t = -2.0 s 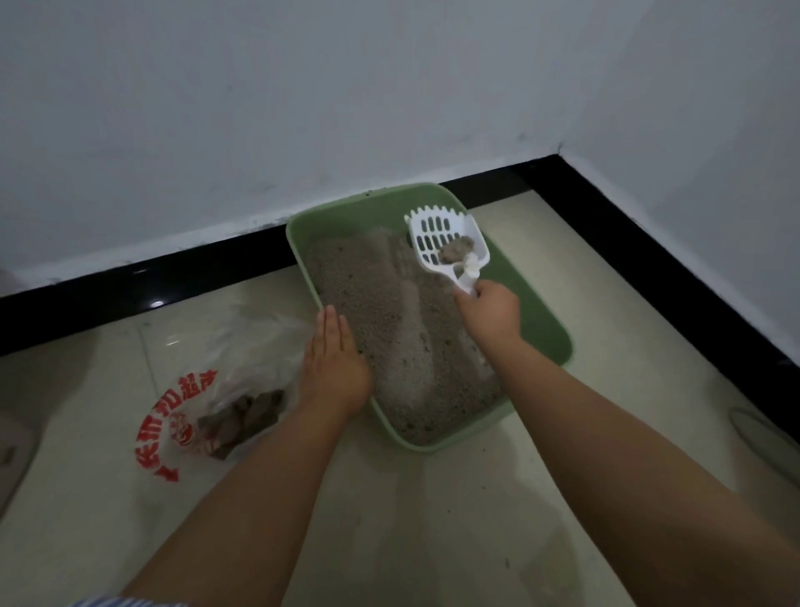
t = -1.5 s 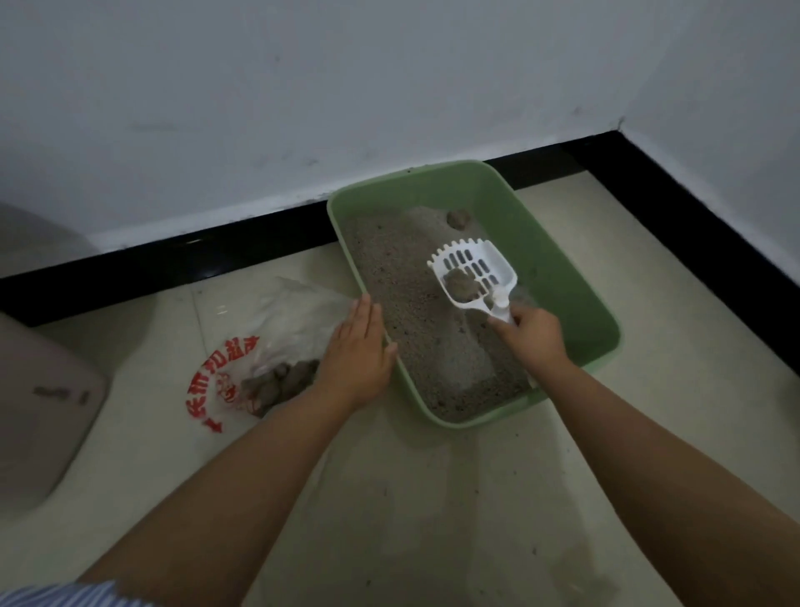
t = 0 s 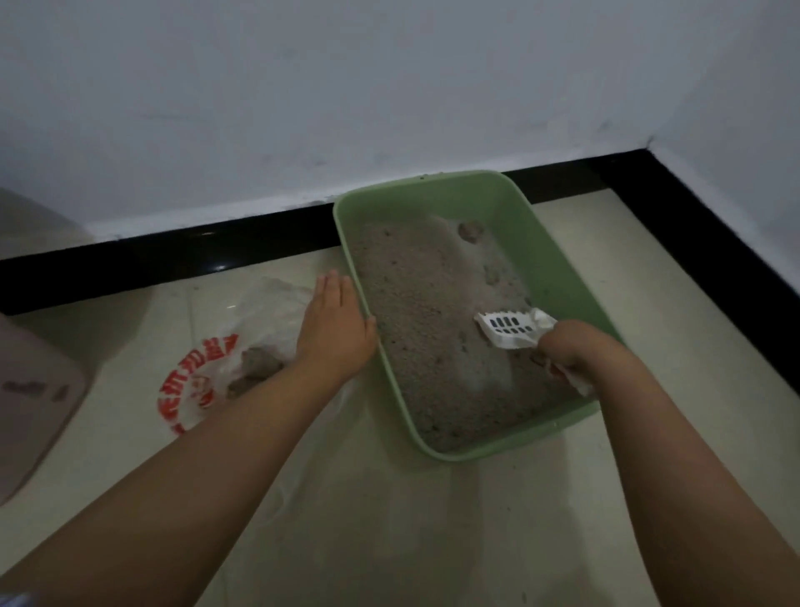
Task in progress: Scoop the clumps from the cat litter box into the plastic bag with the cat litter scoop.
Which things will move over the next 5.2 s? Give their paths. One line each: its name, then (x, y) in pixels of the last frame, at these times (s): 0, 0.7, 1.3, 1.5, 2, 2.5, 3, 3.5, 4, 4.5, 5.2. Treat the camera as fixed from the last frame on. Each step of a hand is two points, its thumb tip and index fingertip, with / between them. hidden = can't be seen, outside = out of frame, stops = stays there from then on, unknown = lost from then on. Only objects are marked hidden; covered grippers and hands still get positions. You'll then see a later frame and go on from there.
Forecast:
white slotted litter scoop: (518, 330) (479, 260) (488, 220) (481, 224) (494, 260) (484, 241) (445, 278) (436, 277) (275, 371) (357, 277) (582, 341)
clear plastic bag with red print: (244, 363) (244, 363) (244, 363) (244, 363) (244, 363) (244, 363) (244, 363) (244, 363) (266, 388) (263, 391) (250, 372)
bunch of gray-brown litter clumps: (478, 248) (481, 222) (499, 199) (489, 209) (495, 257) (475, 242) (436, 277) (432, 277) (254, 384) (259, 386) hidden
left hand: (368, 308)/(338, 267) (385, 288)/(351, 252) (389, 289)/(355, 255) (383, 290)/(352, 257) (382, 320)/(358, 268) (390, 357)/(374, 310) (392, 360)/(372, 313) (326, 343)/(293, 297) (173, 378)/(174, 393) (192, 386)/(203, 402) (420, 343)/(390, 296)
right hand: (537, 331)/(532, 329) (486, 263)/(483, 257) (495, 261)/(500, 259) (487, 265)/(489, 262) (504, 304)/(503, 301) (489, 288)/(485, 296) (470, 322)/(472, 327) (455, 322)/(457, 340) (341, 373)/(323, 358) (414, 310)/(414, 317) (592, 364)/(613, 350)

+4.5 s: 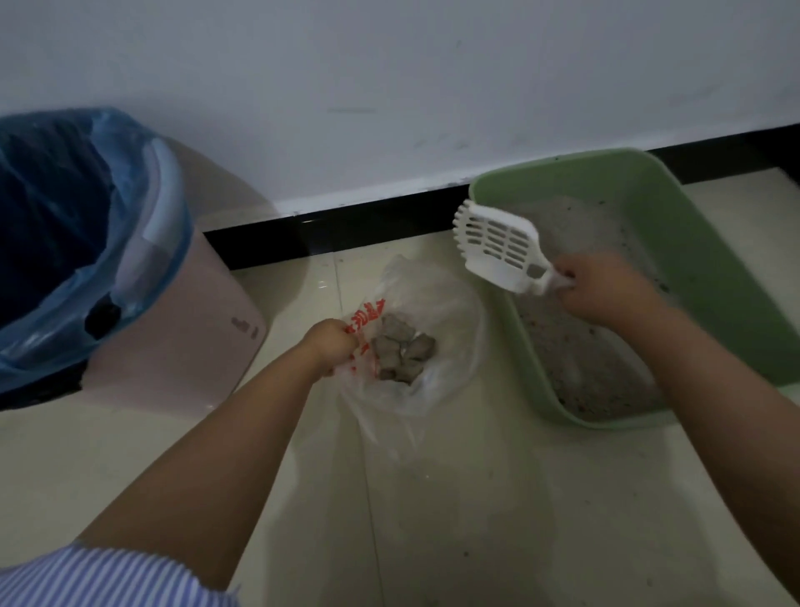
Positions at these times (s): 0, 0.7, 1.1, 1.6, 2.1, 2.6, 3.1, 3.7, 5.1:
white slotted litter scoop: (504, 250) (740, 331) (698, 326) (620, 348) (680, 337) (609, 376) (579, 343) (664, 261) (532, 248)
clear plastic bag with red print: (408, 348) (412, 328) stops
small gray litter clump: hidden (699, 337) (660, 340) (569, 375) (642, 348) (570, 374) (604, 330) (649, 274) (525, 254)
left hand: (353, 336)/(360, 351) (555, 318)/(524, 272) (540, 305)/(504, 258) (526, 296)/(493, 256) (523, 298)/(492, 258) (524, 295)/(494, 258) (525, 293)/(493, 261) (527, 294)/(494, 260) (412, 329)/(399, 299)
right hand: (560, 282)/(556, 290) (754, 355)/(780, 343) (739, 347)/(751, 358) (641, 376)/(667, 383) (725, 359)/(771, 356) (632, 398)/(691, 385) (597, 366)/(644, 369) (667, 306)/(690, 336) (554, 290)/(576, 315)

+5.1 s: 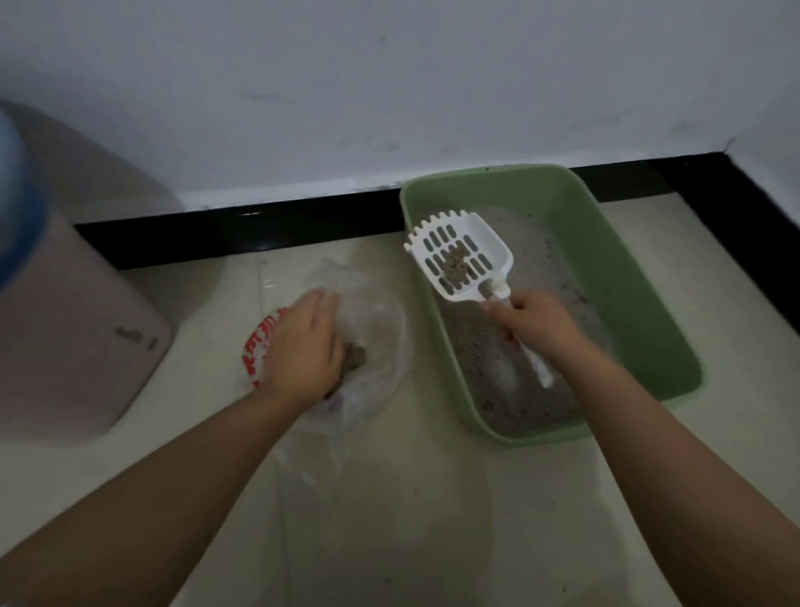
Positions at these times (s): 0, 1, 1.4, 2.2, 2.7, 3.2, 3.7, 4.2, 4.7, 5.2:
white slotted litter scoop: (462, 259) (515, 238) (534, 317) (458, 277) (486, 239) (530, 254) (545, 260) (518, 273) (462, 262) (350, 340)
clear plastic bag with red print: (344, 357) (344, 357) (344, 357) (344, 357) (344, 357) (344, 357) (344, 357) (344, 357) (344, 357) (328, 367)
left hand: (338, 341)/(326, 307) (334, 326)/(318, 284) (441, 296)/(418, 258) (442, 293)/(421, 259) (441, 295)/(423, 254) (449, 316)/(436, 273) (460, 338)/(446, 292) (463, 338)/(446, 291) (308, 333)/(268, 285) (254, 370)/(264, 369)
right hand: (484, 303)/(503, 330) (548, 286)/(556, 301) (574, 332)/(592, 339) (464, 297)/(461, 305) (490, 276)/(493, 281) (534, 293)/(530, 297) (554, 301)/(550, 305) (531, 315)/(530, 319) (486, 305)/(490, 307) (404, 344)/(389, 325)

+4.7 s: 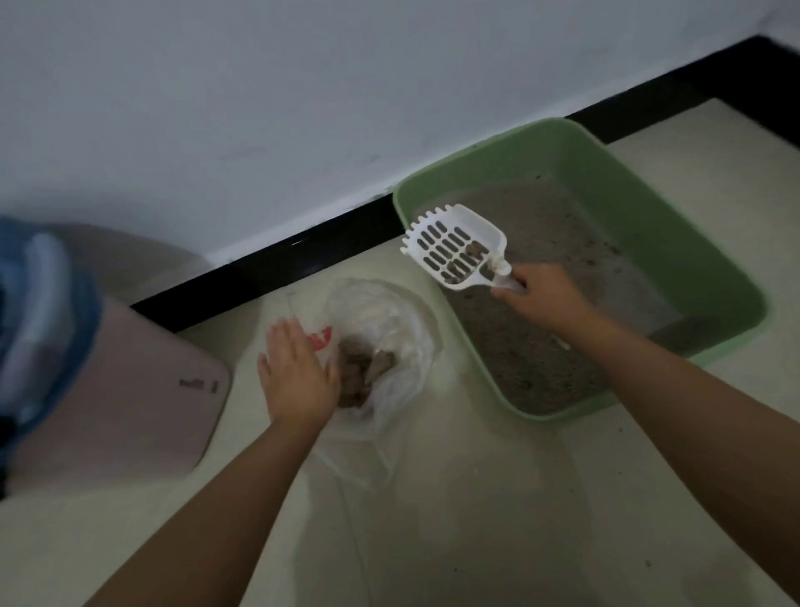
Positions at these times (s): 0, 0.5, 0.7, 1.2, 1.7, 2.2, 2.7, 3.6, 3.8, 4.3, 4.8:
white slotted litter scoop: (459, 249) (368, 348) (364, 329) (523, 215) (563, 326) (493, 298) (486, 261) (535, 242) (548, 236) (591, 258) (614, 297)
clear plastic bag with red print: (366, 373) (358, 377) (358, 376) (352, 357) stops
left hand: (330, 351)/(286, 315) (294, 393)/(303, 390) (293, 392)/(303, 393) (382, 328)/(362, 293) (468, 304)/(441, 264) stops
right hand: (491, 285)/(499, 285) (417, 342)/(403, 327) (425, 330)/(406, 315) (563, 256)/(570, 267) (612, 328)/(623, 336) (506, 312)/(509, 319) (494, 283)/(500, 289) (565, 284)/(576, 300) (577, 276)/(581, 283) (632, 294)/(645, 308) (677, 322)/(689, 330)

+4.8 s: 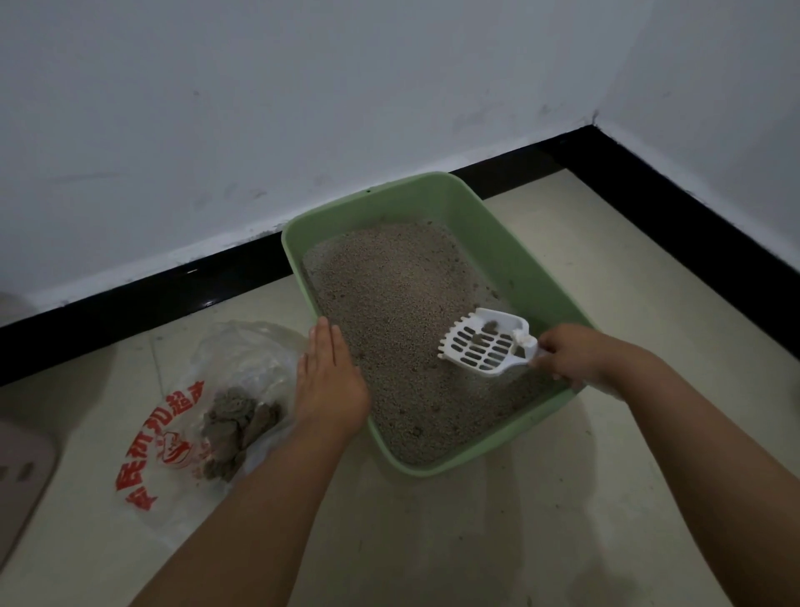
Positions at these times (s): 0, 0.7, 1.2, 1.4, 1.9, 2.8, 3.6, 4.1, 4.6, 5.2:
white slotted litter scoop: (489, 343) (415, 308) (405, 276) (400, 254) (441, 270) (411, 292) (381, 314) (232, 406) (434, 309) (473, 301)
clear plastic bag with red print: (215, 423) (215, 423) (215, 423) (215, 423) (215, 423) (215, 423) (215, 423) (234, 437) (211, 417) (211, 417)
left hand: (351, 359)/(326, 316) (353, 356)/(329, 312) (350, 356)/(331, 310) (350, 353)/(331, 311) (347, 358)/(329, 311) (346, 358)/(329, 312) (207, 425)/(179, 381) (144, 484)/(160, 486) (300, 374)/(259, 330) (355, 308)/(321, 270)
right hand: (540, 365)/(548, 374) (419, 299)/(421, 321) (412, 298)/(420, 314) (414, 287)/(422, 304) (454, 305)/(454, 319) (438, 327)/(443, 337) (412, 352)/(422, 365) (297, 411)/(287, 391) (467, 338)/(476, 332) (488, 319)/(498, 301)

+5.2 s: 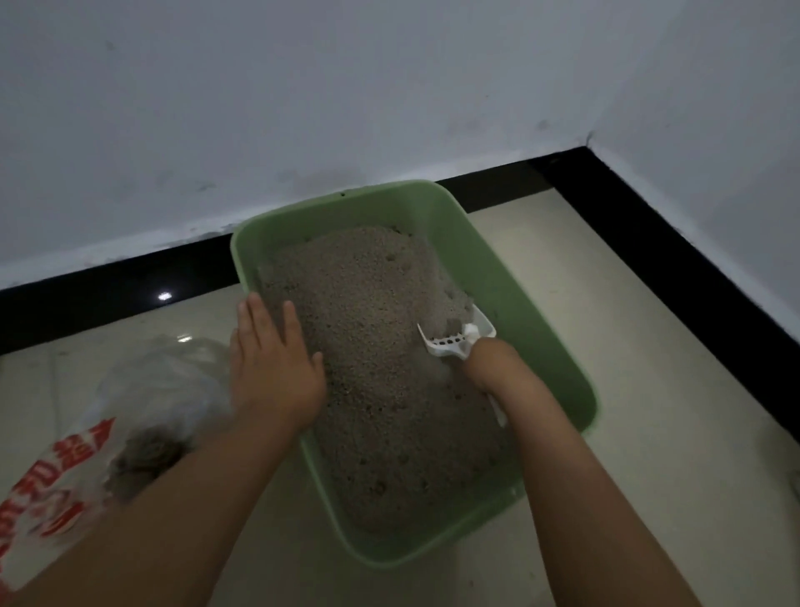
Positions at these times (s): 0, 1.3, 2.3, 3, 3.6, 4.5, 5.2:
white slotted litter scoop: (455, 333) (388, 271) (395, 307) (416, 320) (358, 291) (421, 297) (449, 336)
left hand: (316, 340)/(278, 289) (308, 338)/(269, 292) (283, 339)/(243, 301) (290, 337)/(247, 299) (290, 339)/(246, 301) (287, 340)/(244, 303) (294, 343)/(247, 306)
right hand: (471, 357)/(481, 334) (409, 311)/(415, 318) (425, 354)/(428, 354) (450, 327)/(469, 345) (373, 307)/(368, 293) (449, 343)/(450, 358) (486, 377)/(493, 386)

